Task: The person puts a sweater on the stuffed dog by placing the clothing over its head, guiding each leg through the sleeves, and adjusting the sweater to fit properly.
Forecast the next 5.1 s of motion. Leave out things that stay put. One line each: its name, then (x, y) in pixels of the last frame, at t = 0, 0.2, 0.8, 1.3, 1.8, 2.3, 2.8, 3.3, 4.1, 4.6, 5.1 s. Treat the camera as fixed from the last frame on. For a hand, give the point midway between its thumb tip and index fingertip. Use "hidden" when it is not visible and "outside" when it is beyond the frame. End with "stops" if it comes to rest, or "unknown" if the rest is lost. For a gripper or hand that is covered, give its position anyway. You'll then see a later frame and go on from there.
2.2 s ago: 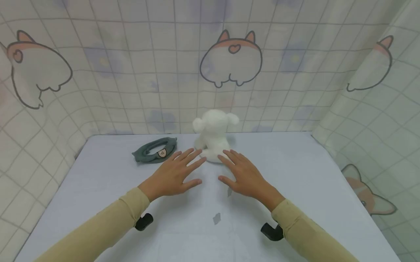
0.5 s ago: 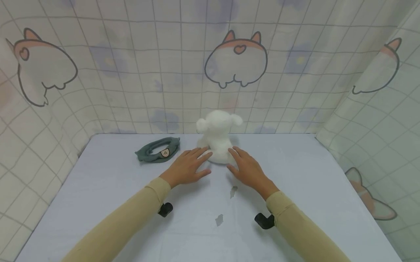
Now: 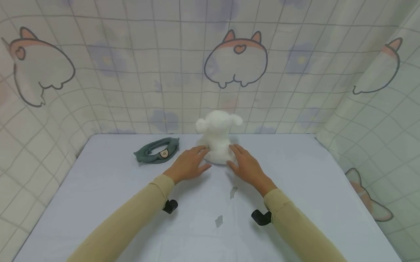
left hand: (210, 157) (211, 155) (210, 149) (210, 147) (208, 149) (203, 145) (205, 142) (208, 142) (211, 142) (206, 138) (215, 141)
right hand: (228, 153) (228, 151) (225, 148) (222, 146) (219, 143) (224, 144) (229, 144) (229, 144) (225, 143) (222, 141) (221, 138)

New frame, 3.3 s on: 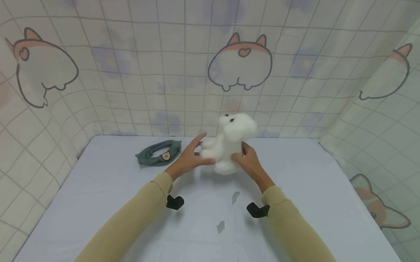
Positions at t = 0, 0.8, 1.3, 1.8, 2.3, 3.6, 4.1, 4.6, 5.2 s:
white stuffed dog: (228, 143) (224, 142) (220, 136) (226, 136) (229, 140) (219, 146) (217, 150) (213, 154) (213, 154)
left hand: (210, 146) (214, 145) (209, 141) (218, 144) (210, 139) (210, 151) (209, 153) (207, 156) (196, 156)
right hand: (232, 147) (228, 147) (225, 145) (224, 142) (224, 144) (223, 151) (219, 157) (219, 158) (225, 158)

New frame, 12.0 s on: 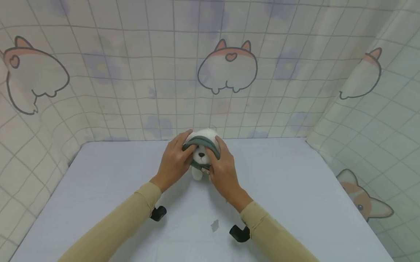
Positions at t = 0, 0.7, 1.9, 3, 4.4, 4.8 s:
gray-green dog sweater with patch: (201, 151) (205, 151) (208, 154) (208, 169) (206, 167) (204, 161)

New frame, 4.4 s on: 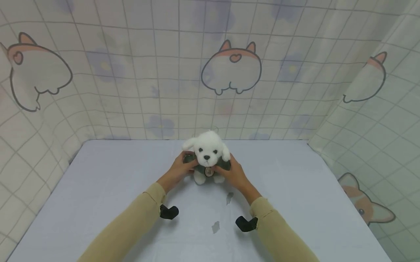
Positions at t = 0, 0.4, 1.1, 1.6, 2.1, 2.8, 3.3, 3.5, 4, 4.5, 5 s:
white stuffed dog: (208, 156) (207, 151) (213, 156) (213, 171) (213, 175) stops
gray-green dog sweater with patch: (207, 167) (206, 161) (202, 160) (205, 171) (206, 174) stops
left hand: (197, 155) (198, 152) (202, 152) (206, 161) (208, 161) (200, 162) (200, 163) (200, 162) (201, 162) (204, 160) (200, 156)
right hand: (217, 157) (214, 154) (225, 146) (217, 148) (217, 158) (214, 151) (215, 154) (219, 158) (219, 162) (214, 160) (212, 160)

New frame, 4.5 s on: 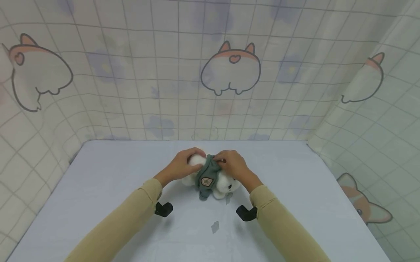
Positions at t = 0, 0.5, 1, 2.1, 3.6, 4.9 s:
left hand: (203, 160) (199, 156) (202, 156) (208, 157) (207, 158) (211, 165)
right hand: (214, 160) (212, 160) (211, 158) (210, 158) (212, 161) (228, 161)

